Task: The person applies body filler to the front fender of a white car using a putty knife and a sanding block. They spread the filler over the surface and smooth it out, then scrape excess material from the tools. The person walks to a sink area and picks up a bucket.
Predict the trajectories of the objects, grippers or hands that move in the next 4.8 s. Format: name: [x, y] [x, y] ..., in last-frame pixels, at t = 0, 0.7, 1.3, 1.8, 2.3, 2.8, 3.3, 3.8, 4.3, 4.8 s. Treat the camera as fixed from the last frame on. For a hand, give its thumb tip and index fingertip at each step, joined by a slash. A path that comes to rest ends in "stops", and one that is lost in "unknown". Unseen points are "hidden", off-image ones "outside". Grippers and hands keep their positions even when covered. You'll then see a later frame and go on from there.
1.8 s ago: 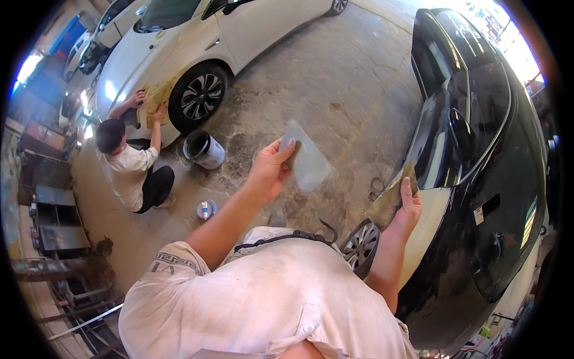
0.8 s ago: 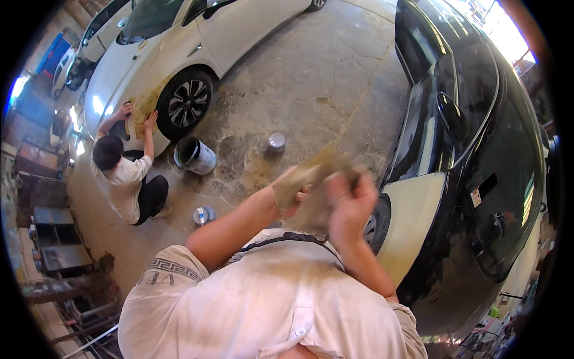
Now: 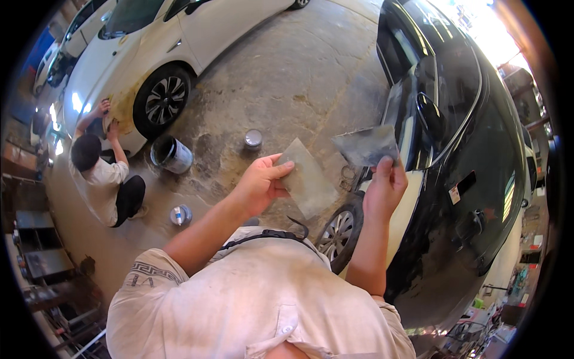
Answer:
thin metal filler spreader: [307, 179] [302, 169] [295, 176] [322, 210] [299, 177] [301, 209] [290, 177] [309, 174] [296, 169] [335, 206]
thin metal filler spreader: [368, 146] [342, 193] [360, 169] [379, 142] [339, 147] [311, 152] [319, 164] [346, 164] [345, 166] [361, 183]
left hand: [292, 163]/[298, 158] [281, 150]/[286, 140] [290, 150]/[294, 140] [329, 181]/[331, 173] [294, 148]/[297, 139] [314, 188]/[318, 180] [296, 154]/[299, 147] [309, 147]/[310, 141] [297, 136]/[301, 131] [338, 166]/[335, 158]
right hand: [384, 160]/[382, 146] [335, 198]/[331, 185] [328, 188]/[323, 185] [376, 135]/[357, 112] [322, 187]/[319, 184] [320, 156]/[318, 157] [326, 162]/[321, 161] [333, 189]/[327, 175] [366, 165]/[343, 132] [401, 223]/[438, 119]

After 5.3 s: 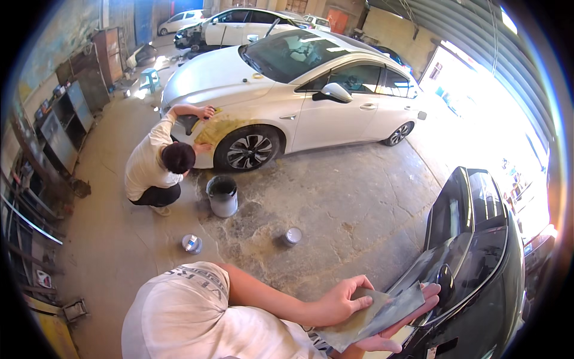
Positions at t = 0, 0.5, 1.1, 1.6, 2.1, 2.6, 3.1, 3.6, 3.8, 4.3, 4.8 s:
thin metal filler spreader: [352, 323] [363, 318] [364, 286] [349, 249] [350, 244] [350, 256] [331, 275] [334, 264] [328, 269] [353, 276] [351, 292]
thin metal filler spreader: [397, 307] [401, 310] [377, 308] [365, 307] [347, 297] [373, 298] [377, 283] [328, 291] [357, 300] [369, 304] [385, 297]
left hand: [373, 301]/[372, 296] [381, 296]/[380, 291] [381, 257]/[382, 253] [340, 227]/[343, 224] [339, 228]/[337, 221] [341, 235]/[343, 231] [347, 278]/[350, 289] [342, 277]/[345, 286] [331, 257]/[336, 264] [347, 271]/[353, 262] [343, 294]/[355, 287]
right hand: [405, 344]/[434, 297] [379, 343]/[407, 305] [330, 315]/[378, 300] [377, 299]/[374, 288] [362, 294]/[359, 288] [389, 298]/[386, 289] [394, 280]/[394, 274] [339, 285]/[342, 277] [368, 295]/[370, 287] [381, 302]/[385, 296] [381, 298]/[384, 294]

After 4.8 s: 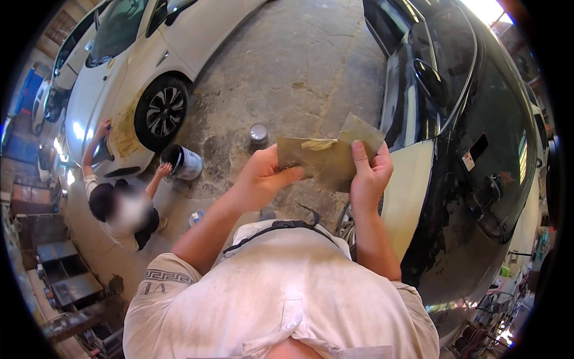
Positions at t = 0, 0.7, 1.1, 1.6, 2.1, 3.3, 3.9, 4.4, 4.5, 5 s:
thin metal filler spreader: [312, 162] [299, 179] [295, 182] [312, 188] [328, 193] [376, 131] [333, 168] [268, 157] [292, 131] [258, 134]
thin metal filler spreader: [362, 136] [324, 149] [300, 153] [328, 172] [338, 144] [306, 160] [286, 162] [277, 133] [259, 136] [234, 147]
left hand: [303, 172]/[313, 152] [302, 193]/[307, 180] [300, 187]/[298, 181] [281, 136]/[287, 127] [309, 167]/[314, 163] [283, 151]/[295, 141] [273, 149]/[282, 139] [270, 155]/[266, 137] [260, 154]/[258, 139] [220, 144]/[225, 154]
right hand: [359, 141]/[360, 133] [325, 142]/[333, 141] [302, 159]/[321, 150] [333, 155]/[343, 151] [350, 134]/[349, 135] [385, 144]/[389, 127] [342, 177]/[325, 162] [298, 156]/[297, 134] [306, 151]/[304, 134] [279, 149]/[272, 143]

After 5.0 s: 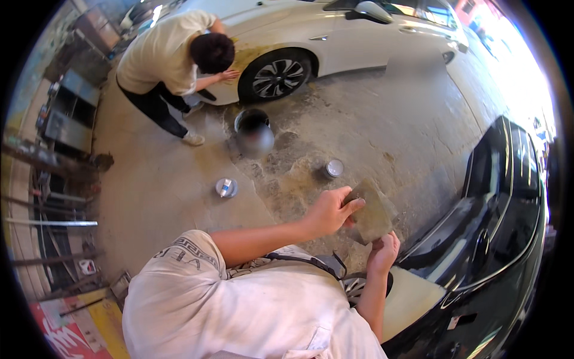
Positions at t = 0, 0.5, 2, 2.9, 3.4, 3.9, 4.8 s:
thin metal filler spreader: [380, 208] [356, 187] [218, 250] hidden hidden hidden hidden
thin metal filler spreader: [370, 211] [311, 171] [210, 229] hidden hidden hidden hidden
left hand: [363, 199]/[354, 205] [336, 172]/[319, 177] [235, 288]/[235, 291] [207, 297]/[220, 302] [84, 198]/[90, 183] [60, 143]/[67, 132] [64, 96]/[69, 95]
right hand: [382, 231]/[380, 221] [367, 199]/[369, 203] [216, 232]/[203, 215] [252, 173]/[255, 170] [84, 205]/[78, 204] [85, 138]/[89, 138] [76, 76]/[71, 84]

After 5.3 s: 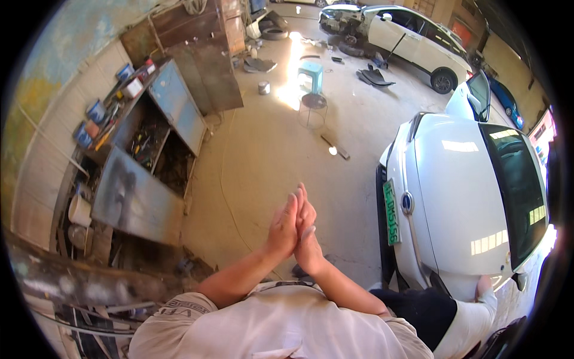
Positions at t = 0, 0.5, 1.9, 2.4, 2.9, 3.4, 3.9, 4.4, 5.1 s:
left hand: [288, 194]/[303, 215] [297, 90]/[311, 109] [378, 53]/[385, 59] [383, 49]/[391, 50] [394, 35]/[403, 43] [381, 52]/[382, 45] [355, 39]/[353, 35] [317, 40]/[313, 42] [311, 47]/[309, 50]
right hand: [311, 227]/[298, 193] [315, 131]/[304, 125] [391, 41]/[391, 40] [379, 55]/[377, 51] [402, 63]/[398, 66] [378, 45]/[371, 45] [367, 41]/[361, 42] [379, 77]/[381, 82] [338, 35]/[337, 35]

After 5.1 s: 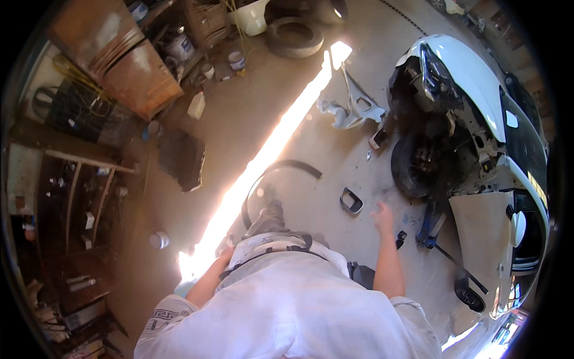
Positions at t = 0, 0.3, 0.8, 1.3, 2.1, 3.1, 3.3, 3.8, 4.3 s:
left hand: [241, 248]/[239, 246] [220, 153]/[218, 153] [239, 122]/[239, 129] [261, 65]/[259, 69] [312, 4]/[309, 4] outside outside outside [425, 1]/[424, 1]
right hand: [374, 215]/[381, 203] [352, 240]/[355, 230] [359, 127]/[361, 129] [369, 78]/[370, 82] [370, 53]/[371, 58] [399, 40]/[396, 43] [408, 43]/[408, 46] [459, 49]/[459, 53] [454, 49]/[454, 52]

